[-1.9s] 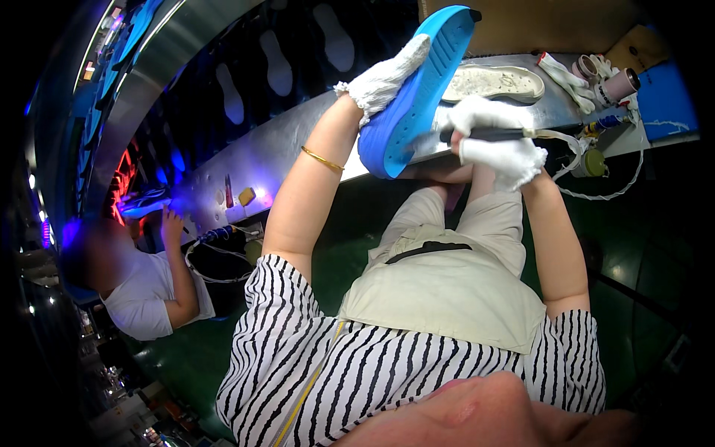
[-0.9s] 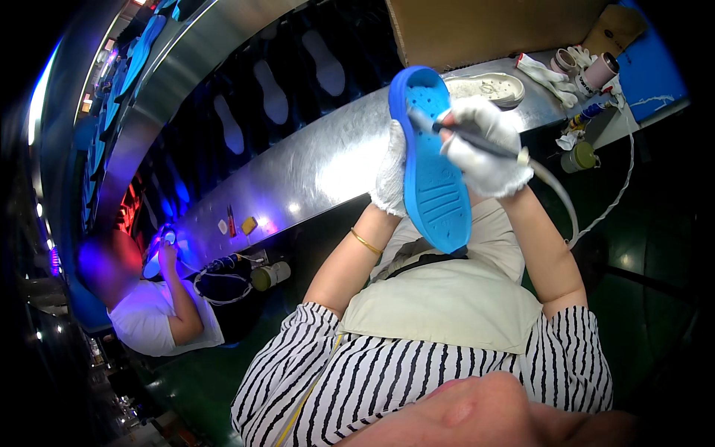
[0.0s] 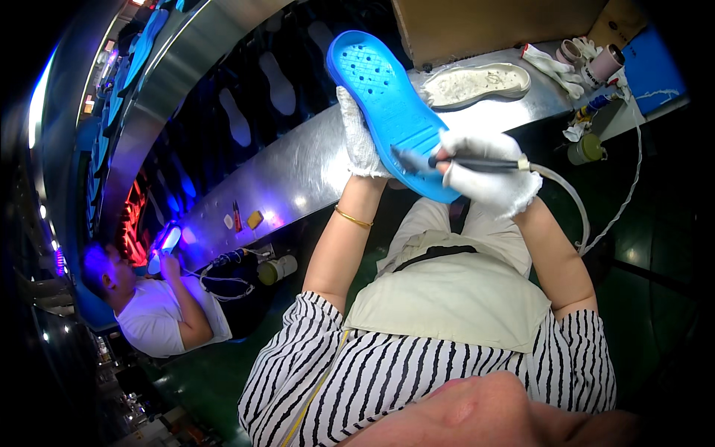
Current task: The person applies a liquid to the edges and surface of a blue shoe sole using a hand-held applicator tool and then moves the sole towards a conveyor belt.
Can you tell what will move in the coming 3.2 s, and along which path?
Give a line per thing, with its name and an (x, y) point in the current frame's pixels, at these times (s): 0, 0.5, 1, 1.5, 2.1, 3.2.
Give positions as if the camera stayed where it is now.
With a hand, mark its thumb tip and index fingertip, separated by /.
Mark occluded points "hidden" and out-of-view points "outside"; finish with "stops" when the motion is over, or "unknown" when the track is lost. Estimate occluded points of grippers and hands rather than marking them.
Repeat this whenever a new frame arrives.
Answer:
black brush applicator with hose: (464, 163) (476, 131) (456, 174) (464, 150) (453, 154) (490, 134)
blue shoe sole: (397, 115) (412, 91) (384, 73) (384, 67) (417, 66) (432, 98)
left hand: (336, 90)/(387, 75) (351, 110)/(417, 83) (325, 93)/(395, 54) (311, 83)/(388, 43) (359, 53)/(409, 59) (383, 64)/(429, 83)
right hand: (445, 172)/(442, 159) (463, 138)/(461, 126) (443, 174)/(444, 167) (457, 162)/(455, 151) (447, 167)/(444, 157) (482, 152)/(472, 138)

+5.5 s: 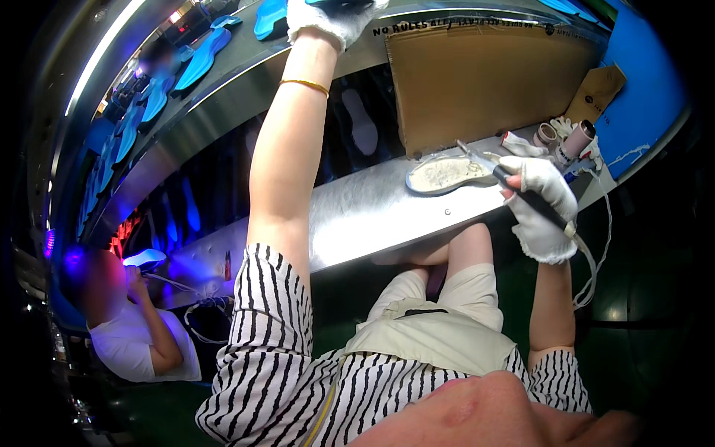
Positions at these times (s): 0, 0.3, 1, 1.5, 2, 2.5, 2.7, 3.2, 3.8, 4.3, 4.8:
black brush applicator with hose: (516, 188) (505, 194) (482, 202) (478, 213) (438, 219) (431, 247) (429, 264) (445, 254) (443, 237) (435, 239) (431, 242)
blue shoe sole: (271, 16) (271, 16) (224, 95) (387, 256) (419, 242) (401, 236) (395, 239) (391, 217) (341, 172) (391, 167) (399, 188)
left hand: outside outside (105, 110)/(137, 82) (337, 200)/(398, 201) (363, 202)/(414, 186) (341, 198)/(406, 188) (337, 201)/(403, 188) (342, 213)/(416, 202) (290, 198)/(374, 143) (345, 184)/(399, 152) (400, 149)/(412, 160)
right hand: (505, 191)/(515, 182) (494, 200)/(503, 191) (474, 205)/(479, 192) (468, 214)/(471, 200) (427, 223)/(430, 206) (423, 254)/(423, 241) (419, 269)/(422, 260) (435, 259)/(439, 253) (436, 241)/(441, 231) (425, 250)/(423, 234) (424, 253)/(419, 246)

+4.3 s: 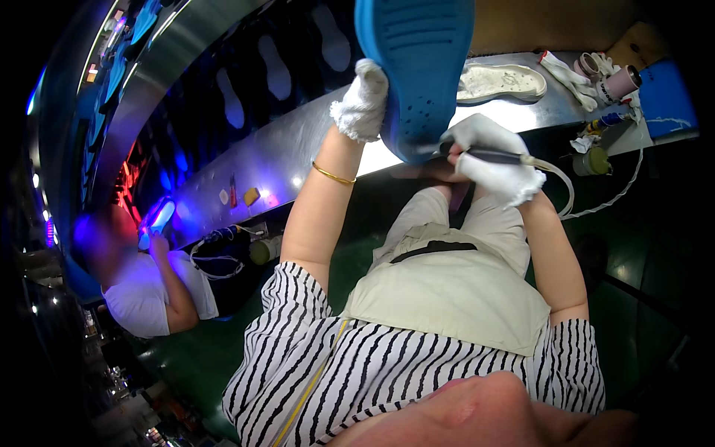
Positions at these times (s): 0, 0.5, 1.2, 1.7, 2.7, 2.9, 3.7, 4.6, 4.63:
black brush applicator with hose: (469, 153) (468, 156) (497, 128) (503, 128) (475, 161) (474, 164) (465, 180) (485, 164) (486, 159)
blue shoe sole: (419, 61) (426, 89) (396, 67) (425, 135) (419, 112) (415, 108) (412, 70) (423, 59) (426, 60)
left hand: (359, 79)/(427, 46) (430, 41)/(440, 59) (363, 19)/(409, 33) (397, 106)/(436, 101) (364, 82)/(421, 73) (356, 74)/(413, 66) (349, 88)/(419, 55) (352, 60)/(419, 50) (354, 58)/(419, 50)
right hand: (457, 165)/(455, 146) (458, 168)/(453, 160) (486, 140)/(485, 130) (490, 130)/(494, 114) (463, 172)/(463, 155) (459, 170)/(459, 158) (458, 179)/(457, 169) (476, 171)/(476, 157) (476, 170)/(476, 155)

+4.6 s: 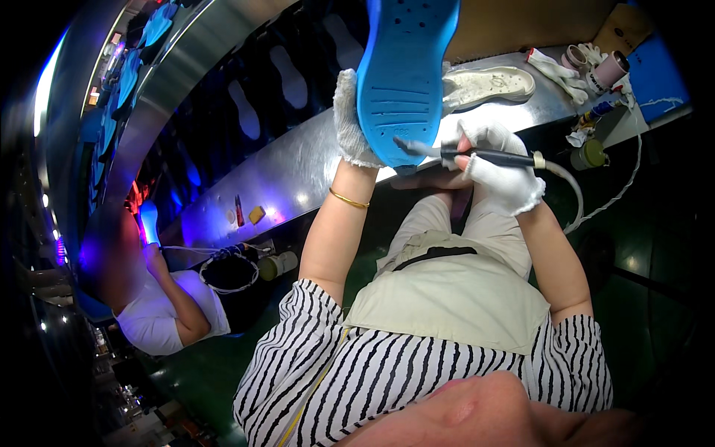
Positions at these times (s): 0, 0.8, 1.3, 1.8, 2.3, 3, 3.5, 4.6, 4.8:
black brush applicator with hose: (469, 155) (458, 149) (492, 138) (458, 145) (436, 164) (476, 58) (478, 147) (491, 125) (499, 127)
blue shoe sole: (404, 69) (452, 102) (444, 114) (408, 81) (415, 91) (431, 104) (395, 80) hidden hidden
left hand: (339, 75)/(398, 62) (419, 66)/(440, 86) (415, 74)/(440, 92) (353, 87)/(413, 75) (373, 96)/(419, 85) (381, 95)/(435, 93) (345, 75)/(393, 66) outside (134, 37)/(124, 33)
right hand: (461, 166)/(460, 153) (451, 170)/(446, 154) (485, 158)/(478, 145) (444, 160)/(445, 154) (432, 161)/(429, 154) (464, 67)/(466, 57) (478, 149)/(466, 136) (481, 131)/(486, 111) (489, 131)/(492, 109)

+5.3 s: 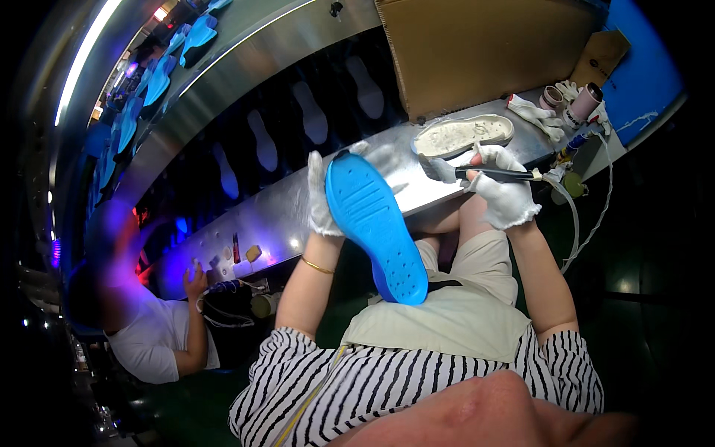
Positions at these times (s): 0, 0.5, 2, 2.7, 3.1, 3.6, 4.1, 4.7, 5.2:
black brush applicator with hose: (478, 173) (448, 161) (448, 237) (437, 218) (444, 196) (443, 195) (438, 202) (447, 173) (468, 172)
blue shoe sole: (378, 227) (425, 203) (394, 194) (343, 159) (334, 146) (380, 138) (407, 148) (393, 156) (354, 174)
left hand: (311, 151)/(363, 158) (370, 173)/(414, 150) (347, 192)/(421, 178) (305, 178)/(368, 124) (295, 181)/(364, 119) (331, 163)/(399, 111) (396, 119)/(414, 123) (393, 115)/(407, 125) (321, 141)/(364, 136)
right hand: (468, 176)/(471, 162) (436, 166)/(439, 153) (438, 240)/(442, 233) (425, 223)/(430, 211) (431, 205)/(435, 196) (440, 203)/(440, 194) (432, 212)/(431, 206) (439, 200)/(441, 185) (458, 183)/(463, 167)

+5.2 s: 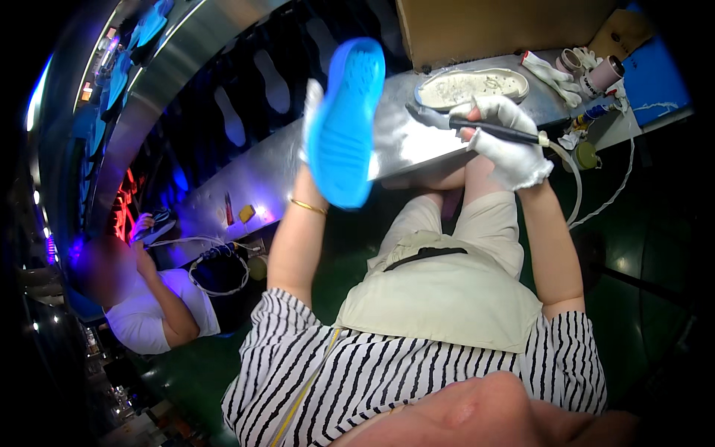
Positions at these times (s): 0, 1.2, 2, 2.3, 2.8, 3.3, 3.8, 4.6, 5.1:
black brush applicator with hose: (475, 126) (455, 169) (456, 173) (441, 184) (449, 167) (457, 174) (438, 165) (468, 142) (438, 188)
blue shoe sole: (346, 123) (399, 125) (392, 89) (383, 82) (382, 73) (379, 71) (416, 80) (435, 115) (391, 88)
left hand: (309, 88)/(358, 82) (342, 98)/(398, 85) (346, 100)/(406, 78) (326, 104)/(393, 66) (313, 93)/(387, 57) (317, 79)/(377, 58) (365, 61)/(412, 72) (407, 80)/(423, 94) (342, 91)/(403, 81)
right hand: (463, 137)/(469, 121) (439, 182)/(430, 163) (446, 181)/(446, 170) (434, 186)/(435, 174) (441, 175)/(441, 165) (449, 181)/(449, 170) (437, 181)/(432, 168) (460, 162)/(453, 149) (426, 193)/(424, 187)

